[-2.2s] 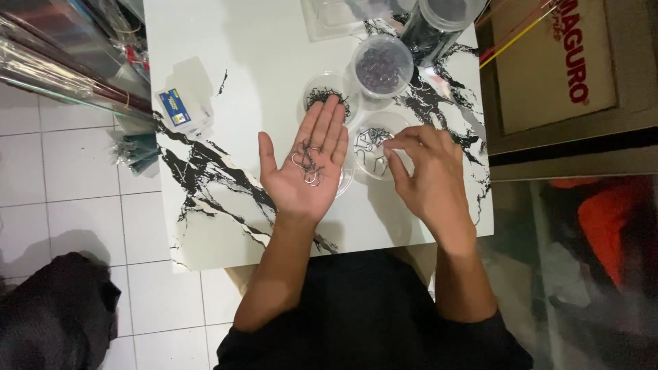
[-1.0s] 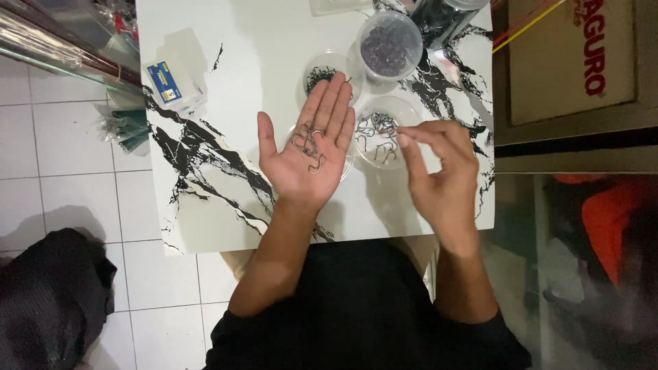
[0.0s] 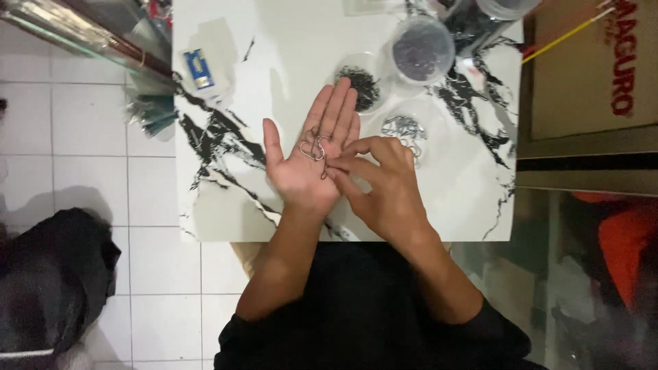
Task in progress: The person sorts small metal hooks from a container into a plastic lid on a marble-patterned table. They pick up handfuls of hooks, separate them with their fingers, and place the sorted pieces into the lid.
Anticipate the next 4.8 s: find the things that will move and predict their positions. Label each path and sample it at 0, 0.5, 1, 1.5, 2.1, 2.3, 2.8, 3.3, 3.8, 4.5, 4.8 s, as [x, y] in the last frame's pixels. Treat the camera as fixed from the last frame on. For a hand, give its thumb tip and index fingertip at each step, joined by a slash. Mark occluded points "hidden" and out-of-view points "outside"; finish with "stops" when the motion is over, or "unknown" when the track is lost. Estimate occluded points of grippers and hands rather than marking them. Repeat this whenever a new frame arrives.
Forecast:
bunch of small metal fishing hooks: [315, 150] [295, 151] [319, 146] [349, 139] [362, 139] stops
left hand: [262, 124]/[329, 86] [240, 128]/[303, 86] [268, 123]/[330, 83] [301, 109]/[366, 75] [317, 112]/[381, 79] [313, 112]/[379, 79] [312, 116]/[381, 83] [312, 114]/[375, 83] [319, 111]/[376, 84] [351, 116]/[382, 85] [348, 117]/[379, 87]
right hand: [338, 173]/[331, 166] [347, 164]/[349, 153] [340, 178]/[339, 172] [412, 160]/[411, 152] [373, 169]/[380, 162] [386, 167]/[391, 163] [366, 167]/[371, 155] [389, 158]/[388, 148] [434, 145]/[432, 139] [365, 160]/[366, 153] [382, 162]/[383, 154]

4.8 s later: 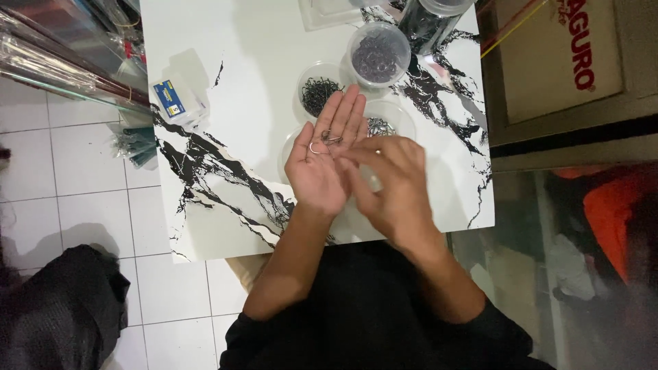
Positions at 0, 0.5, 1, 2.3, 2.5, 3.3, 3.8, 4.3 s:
bunch of small metal fishing hooks: [325, 142] [328, 142] [326, 136] [335, 141] [342, 139] hidden hidden hidden
left hand: [310, 125]/[338, 94] [312, 127]/[342, 94] [294, 123]/[331, 91] [295, 126]/[349, 98] [293, 124]/[347, 96] [285, 125]/[337, 97] [280, 134]/[340, 107] [257, 142]/[318, 116]
right hand: [345, 164]/[343, 156] [327, 169]/[329, 160] [385, 149]/[388, 143] [353, 149]/[352, 143] [359, 147]/[359, 140] [407, 140]/[405, 137] [331, 152]/[325, 142] [311, 152]/[312, 152]

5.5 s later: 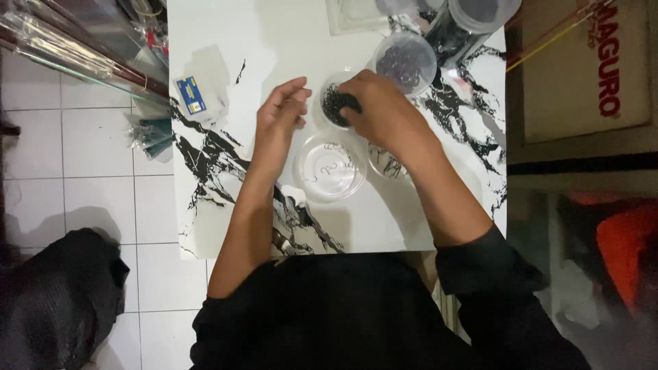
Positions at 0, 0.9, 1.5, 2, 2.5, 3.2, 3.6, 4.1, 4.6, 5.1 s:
bunch of small metal fishing hooks: hidden hidden hidden [331, 94] [343, 74] [330, 90] [325, 108] [331, 119] [341, 132] [350, 149]
left hand: [302, 96]/[304, 81] [319, 96]/[319, 83] [317, 96]/[317, 83] [316, 95]/[315, 84] [294, 80]/[301, 74] [301, 67]/[339, 56] [315, 74]/[341, 47] [327, 83]/[359, 60] [336, 98]/[370, 74] [344, 110]/[375, 88]
right hand: [344, 111]/[339, 92] [341, 103]/[333, 101] [348, 91]/[341, 80] [343, 96]/[332, 90] [358, 79]/[349, 64] [338, 90]/[326, 73] [347, 93]/[327, 87] [343, 130]/[331, 110] [345, 139]/[342, 122] [358, 143]/[356, 131]

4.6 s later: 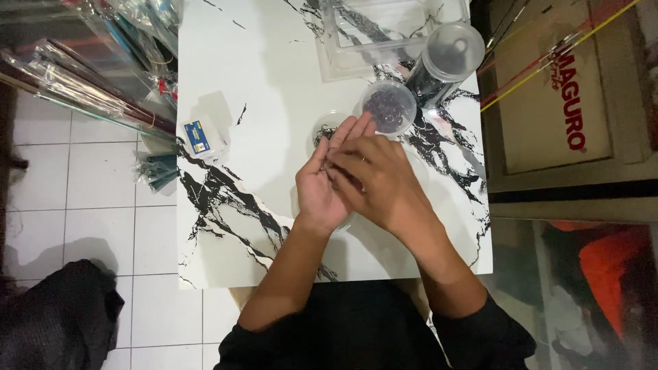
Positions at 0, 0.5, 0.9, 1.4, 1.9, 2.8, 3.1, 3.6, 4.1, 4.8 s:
bunch of small metal fishing hooks: [330, 168] [339, 182] [343, 189] [347, 193] [350, 198] [351, 201] [350, 196] [349, 200] [347, 198] [287, 205]
left hand: [325, 138]/[355, 117] [332, 148]/[360, 129] [338, 156]/[365, 136] [340, 161]/[366, 142] [339, 162]/[378, 147] [326, 160]/[374, 149] [322, 159]/[368, 147] [320, 161]/[369, 146] [316, 160]/[363, 145] [245, 175]/[290, 147]
right hand: [332, 174]/[330, 159] [344, 177]/[342, 167] [369, 174]/[372, 162] [399, 181]/[406, 173] [363, 199]/[360, 185] [363, 187]/[366, 179] [406, 182]/[406, 175] [364, 201]/[363, 194] [375, 192]/[378, 175] [303, 208]/[302, 190]

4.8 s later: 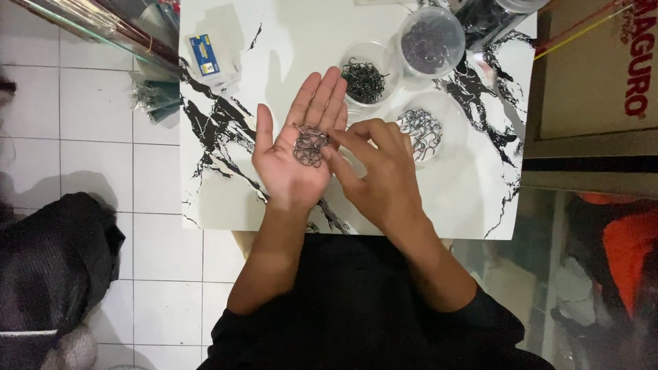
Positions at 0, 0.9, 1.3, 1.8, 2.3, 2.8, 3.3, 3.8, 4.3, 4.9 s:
bunch of small metal fishing hooks: [309, 146] [363, 142] [377, 141] [374, 139] [374, 140] [375, 141] [372, 143] [368, 142] [376, 144] [373, 142]
left hand: [264, 105]/[318, 77] [334, 98]/[384, 76] [350, 95]/[401, 76] [344, 98]/[394, 75] [345, 97]/[396, 74] [345, 98]/[396, 79] [345, 99]/[396, 79] [338, 100]/[389, 79] [348, 102]/[400, 80] [346, 100]/[397, 82]
right hand: [328, 151]/[329, 130] [447, 132]/[446, 130] [457, 131]/[461, 121] [389, 158]/[392, 146] [382, 160]/[387, 135] [380, 165]/[381, 145] [391, 158]/[390, 148] [437, 146]/[434, 141] [386, 161]/[390, 146] [417, 150]/[418, 138]

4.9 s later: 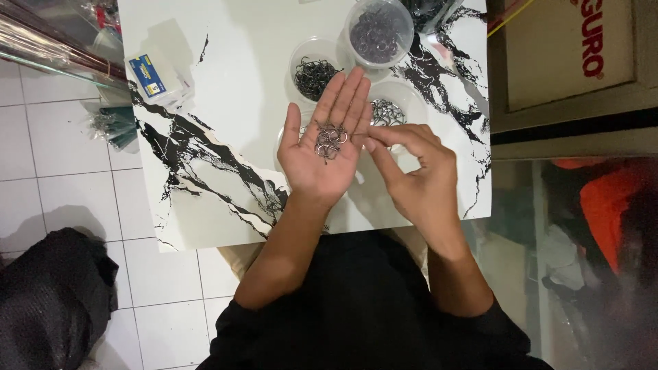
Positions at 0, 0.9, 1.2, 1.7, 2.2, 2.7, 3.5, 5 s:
right hand: [370, 143]/[369, 132] [335, 158]/[337, 145] [396, 128]/[396, 124] [350, 155]/[349, 137] [363, 151]/[362, 140] [373, 151]/[374, 138] [342, 155]/[344, 150] [352, 148]/[352, 142]

